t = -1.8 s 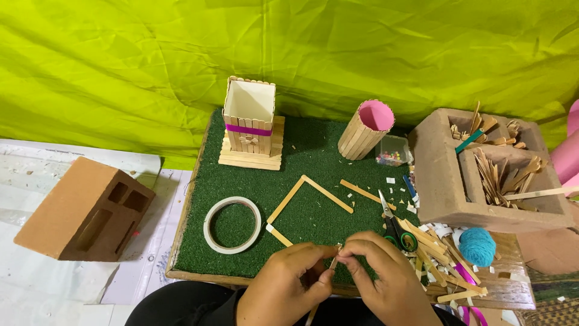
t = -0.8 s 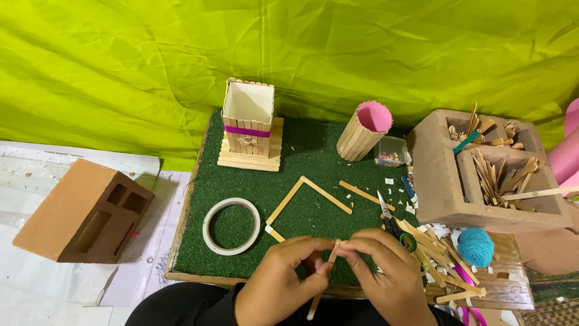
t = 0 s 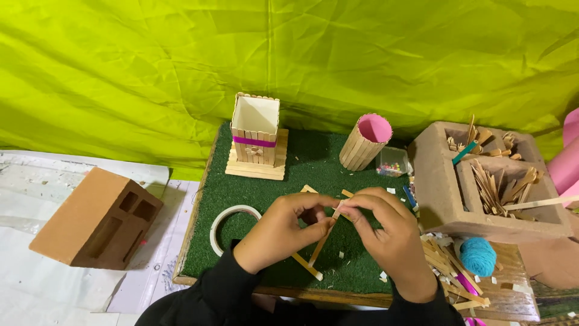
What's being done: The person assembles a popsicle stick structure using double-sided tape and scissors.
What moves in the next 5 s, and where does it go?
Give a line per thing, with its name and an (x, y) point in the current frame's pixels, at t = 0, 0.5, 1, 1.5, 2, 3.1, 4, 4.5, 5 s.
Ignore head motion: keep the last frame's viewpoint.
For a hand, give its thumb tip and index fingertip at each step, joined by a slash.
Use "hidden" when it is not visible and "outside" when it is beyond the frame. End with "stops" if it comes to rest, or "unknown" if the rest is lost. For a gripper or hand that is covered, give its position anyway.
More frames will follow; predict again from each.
wooden popsicle stick with taped ends: (327, 235) (326, 232) (329, 229) (330, 216) (322, 193) (320, 196) (326, 199) (378, 187) (361, 178)
left hand: (327, 227)/(339, 211) (330, 226)/(346, 209) (329, 223)/(340, 203) (326, 205)/(327, 192) (321, 201)/(322, 198) (323, 204)/(317, 203) (326, 209)/(324, 207) (334, 219)/(336, 215) (334, 218)/(335, 218)
right hand: (343, 214)/(345, 205) (350, 208)/(354, 199) (350, 210)/(355, 211) (365, 241)/(371, 228) (337, 225)/(332, 206) (337, 239)/(336, 231) (332, 238)/(336, 225) (347, 216)/(348, 201) (345, 221)/(347, 206)

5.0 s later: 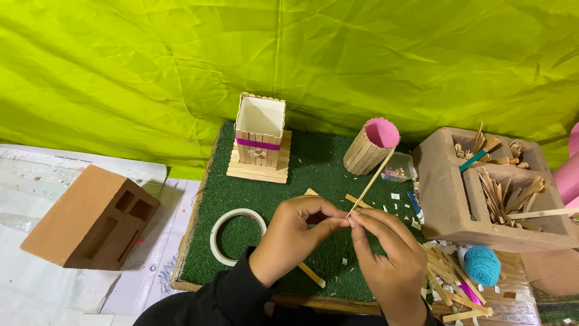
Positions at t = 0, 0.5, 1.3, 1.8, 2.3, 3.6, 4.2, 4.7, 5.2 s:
wooden popsicle stick with taped ends: (371, 184) (374, 185) (378, 191) (373, 194) (372, 196) (340, 245) (339, 248) (341, 248) (345, 250)
left hand: (341, 224)/(343, 224) (345, 230)/(345, 227) (345, 235)/(345, 233) (348, 238)/(348, 236) (343, 231)/(345, 228) (339, 235)/(347, 221) (338, 236)/(347, 224) (340, 235)/(348, 221) (343, 235)/(346, 218)
right hand: (353, 227)/(356, 212) (356, 229)/(360, 216) (355, 235)/(360, 227) (354, 236)/(359, 227) (353, 234)/(356, 221) stops

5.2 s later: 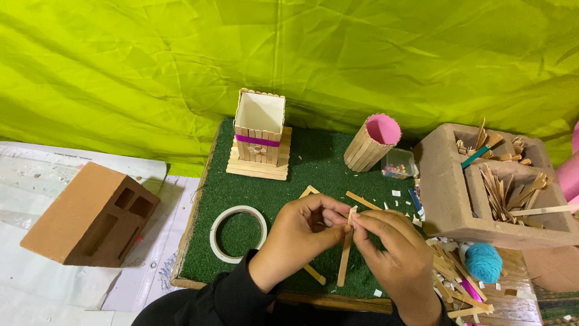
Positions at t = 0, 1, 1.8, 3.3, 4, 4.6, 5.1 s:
wooden popsicle stick with taped ends: (346, 247) (346, 241) (349, 239) (351, 228) (352, 225) (351, 225) (346, 233)
left hand: (344, 232)/(348, 216) (344, 231)/(340, 195) (346, 232)/(350, 215) (348, 235)/(352, 223) (346, 238)/(352, 222) (344, 240)/(350, 222) (343, 234)/(348, 218)

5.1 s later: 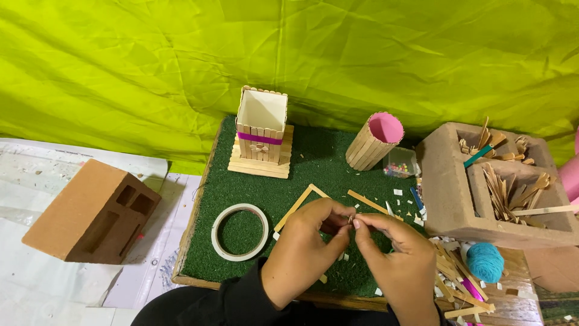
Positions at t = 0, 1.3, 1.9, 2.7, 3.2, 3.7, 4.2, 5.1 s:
wooden popsicle stick with taped ends: (348, 232) (357, 231) (348, 246) (393, 220) (406, 219) (377, 227) (370, 251) hidden
wooden popsicle stick with taped ends: (323, 279) (323, 279) (323, 279) (323, 279) (323, 279) (323, 279) (303, 261) (344, 243)
left hand: (345, 233)/(350, 216) (350, 242)/(358, 226) (340, 229)/(339, 199) (302, 192)/(304, 173) (307, 204)/(310, 185) (304, 194)/(310, 182) (289, 259)/(300, 246) (334, 238)/(334, 194)
right hand: (358, 232)/(360, 217) (367, 238)/(363, 231) (406, 214)/(417, 193) (395, 214)/(392, 190) (411, 209)/(421, 184) (384, 221)/(394, 202) (370, 244)/(386, 249) (345, 254)/(350, 234)

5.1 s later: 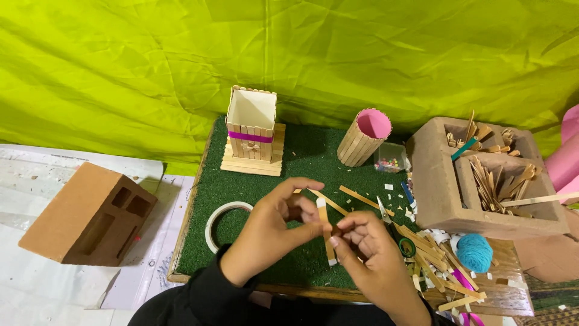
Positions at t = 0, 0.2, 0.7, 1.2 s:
wooden popsicle stick with taped ends: (327, 232) (326, 236) (320, 238) (315, 238)
left hand: (324, 231)/(322, 189) (325, 229)/(325, 210) (323, 234)/(335, 216) (324, 232)/(334, 218)
right hand: (336, 248)/(340, 228) (346, 233)/(348, 215) (341, 220)/(342, 206) (341, 221)/(342, 209)

